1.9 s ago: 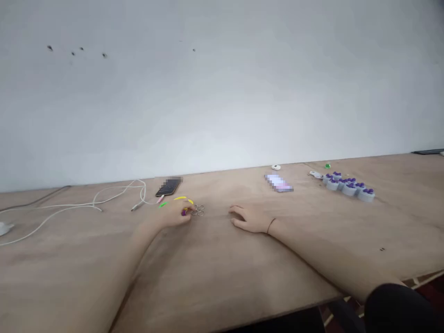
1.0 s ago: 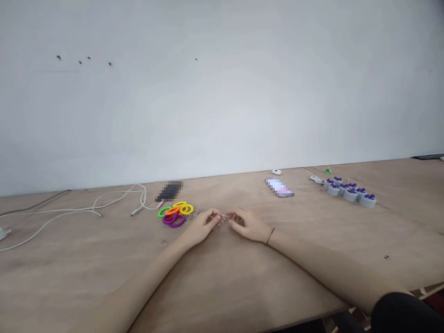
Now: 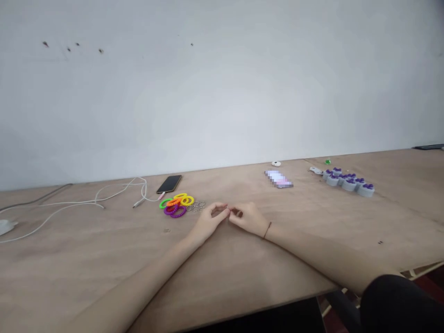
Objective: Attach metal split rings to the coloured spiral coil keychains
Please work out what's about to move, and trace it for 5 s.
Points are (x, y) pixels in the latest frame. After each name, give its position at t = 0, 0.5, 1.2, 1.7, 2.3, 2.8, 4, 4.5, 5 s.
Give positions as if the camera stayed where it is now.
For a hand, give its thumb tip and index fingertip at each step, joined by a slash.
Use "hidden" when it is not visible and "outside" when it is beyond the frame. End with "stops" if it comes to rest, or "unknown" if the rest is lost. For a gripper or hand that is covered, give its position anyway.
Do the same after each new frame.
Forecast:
purple spiral coil keychain: (178, 212) (178, 212) (182, 215) (196, 230) (236, 212) (235, 213) (236, 216) (236, 216) (239, 214)
metal split ring: (229, 210) (229, 210) (191, 192) (198, 197) (222, 213) (225, 216) (227, 217) (228, 211) (229, 210)
left hand: (230, 211)/(229, 207) (228, 211)/(229, 209) (191, 191)/(191, 188) (195, 197)/(194, 189) (220, 218)/(224, 206) (223, 222)/(227, 206) (225, 221)/(228, 215) (224, 213)/(229, 212) (227, 210)/(230, 208)
right hand: (231, 215)/(226, 215) (231, 215)/(231, 215) (190, 233)/(189, 224) (199, 240)/(197, 235) (231, 219)/(234, 213) (231, 218)/(228, 212) (232, 220)/(228, 216) (233, 217)/(229, 215) (234, 212)/(230, 211)

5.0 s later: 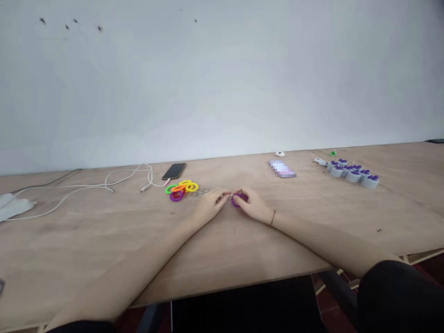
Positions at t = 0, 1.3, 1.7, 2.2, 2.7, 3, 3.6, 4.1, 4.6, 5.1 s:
purple spiral coil keychain: (240, 199) (242, 200) (239, 202) (237, 204) (232, 206) (235, 205) (235, 202) (248, 188) (247, 186) (247, 173)
left hand: (228, 196)/(232, 194) (230, 200)/(235, 199) (227, 197)/(229, 199) (228, 196)/(230, 199) (229, 194)/(232, 194) (229, 194)/(232, 194) (231, 196)/(236, 194) (231, 204)/(234, 201) stops
right hand: (236, 197)/(232, 197) (238, 193)/(235, 197) (236, 195)/(236, 199) (233, 197)/(234, 203) (233, 198)/(232, 202) (234, 195)/(234, 201) (236, 192)/(234, 197) (249, 179)/(248, 182) (244, 192)/(243, 187) (242, 181)/(245, 171)

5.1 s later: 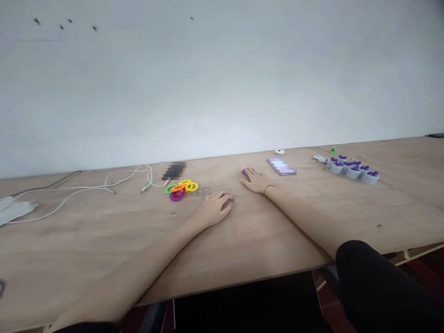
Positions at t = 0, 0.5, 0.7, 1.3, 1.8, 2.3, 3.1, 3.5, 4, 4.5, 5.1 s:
left hand: (231, 204)/(235, 201) (231, 205)/(235, 201) (231, 205)/(235, 201) (232, 209)/(237, 207) (240, 220)/(246, 221) (241, 220)/(247, 221) (240, 218)/(246, 220) (240, 218)/(246, 220) (239, 218)/(245, 219) (230, 204)/(236, 203) (232, 201)/(236, 199)
right hand: (242, 180)/(245, 170) (244, 180)/(243, 172) (244, 180)/(243, 172) (240, 183)/(237, 178) (214, 197)/(208, 197) (211, 195)/(207, 187) (216, 195)/(216, 195) (224, 193)/(226, 194) (237, 193)/(237, 195) (242, 195)/(238, 189) (242, 196)/(243, 197)

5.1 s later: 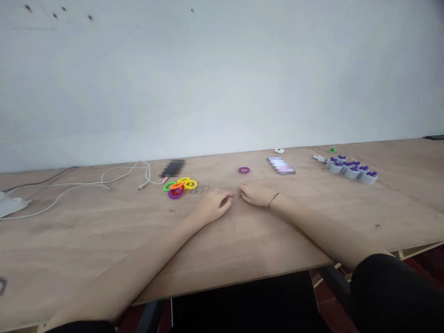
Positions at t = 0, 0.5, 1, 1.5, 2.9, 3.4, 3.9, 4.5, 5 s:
metal split ring: (236, 203) (237, 209) (239, 219) (234, 208) (229, 189) (229, 193) (230, 193) (234, 190) (229, 191)
left hand: (231, 200)/(235, 198) (232, 200)/(233, 201) (230, 202)/(233, 202) (232, 198)/(234, 202) (228, 189)/(230, 185) (228, 191)/(229, 188) (228, 191)/(229, 190) (235, 193)/(238, 186) (229, 196)/(237, 187)
right hand: (241, 194)/(242, 196) (236, 196)/(235, 198) (245, 219)/(239, 216) (239, 205)/(239, 208) (233, 193)/(228, 194) (232, 196)/(226, 199) (233, 197)/(228, 199) (237, 195)/(235, 197) (233, 197)/(232, 198)

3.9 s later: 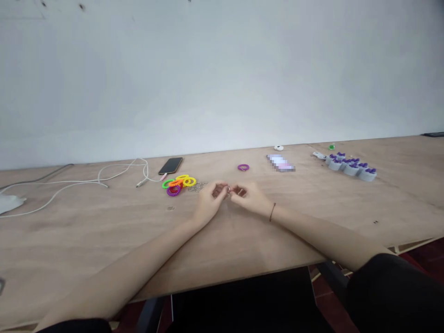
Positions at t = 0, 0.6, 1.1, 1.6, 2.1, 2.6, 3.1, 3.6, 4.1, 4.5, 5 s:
orange spiral coil keychain: (176, 183) (176, 183) (176, 183) (176, 183) (181, 181) (240, 192) (235, 192) (233, 196) (234, 197) (236, 195) (238, 194)
metal split ring: (229, 191) (233, 187) (228, 188) (180, 168) (176, 172) (226, 196) (225, 197) (225, 197) (227, 197) (227, 194) (229, 193)
left hand: (227, 188)/(228, 187) (234, 190)/(236, 184) (227, 193)/(236, 185) (175, 166)/(180, 162) (176, 170)/(179, 167) (223, 200)/(229, 197) (223, 201)/(225, 194) (226, 204)/(226, 195) (227, 203)/(229, 196) (225, 195)/(228, 196) (227, 194)/(229, 194)
right hand: (231, 194)/(227, 197) (235, 192)/(234, 194) (232, 194)/(231, 195) (189, 196)/(183, 194) (186, 186)/(186, 183) (235, 197)/(238, 185) (232, 196)/(230, 193) (231, 199)/(224, 195) (231, 201)/(228, 196) (232, 201)/(231, 197) (232, 198)/(230, 193)

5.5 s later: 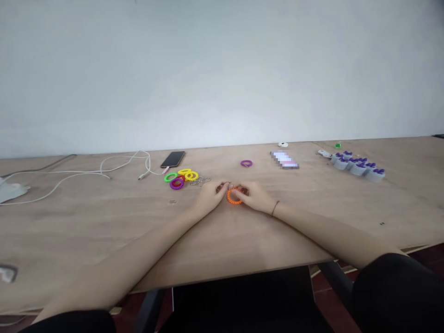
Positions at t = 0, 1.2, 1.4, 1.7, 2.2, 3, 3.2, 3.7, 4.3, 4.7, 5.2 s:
orange spiral coil keychain: (235, 196) (236, 195) (238, 186) (251, 169) (250, 164) stops
left hand: (228, 185)/(232, 185) (229, 186)/(233, 186) (227, 187)/(231, 181) (229, 194)/(232, 191) (228, 197)/(233, 192) (216, 200)/(223, 199) (208, 188)/(213, 181) (219, 189)/(223, 191) (219, 188)/(224, 187) (222, 190)/(227, 185) (214, 184)/(218, 178)
right hand: (234, 192)/(231, 192) (235, 189)/(230, 190) (238, 182)/(236, 181) (252, 167)/(253, 165) (256, 160)/(255, 157) (214, 182)/(214, 183) (222, 188)/(219, 189) (223, 196)/(219, 195) (224, 193)/(219, 194) (225, 192)/(222, 193) (222, 189)/(220, 187)

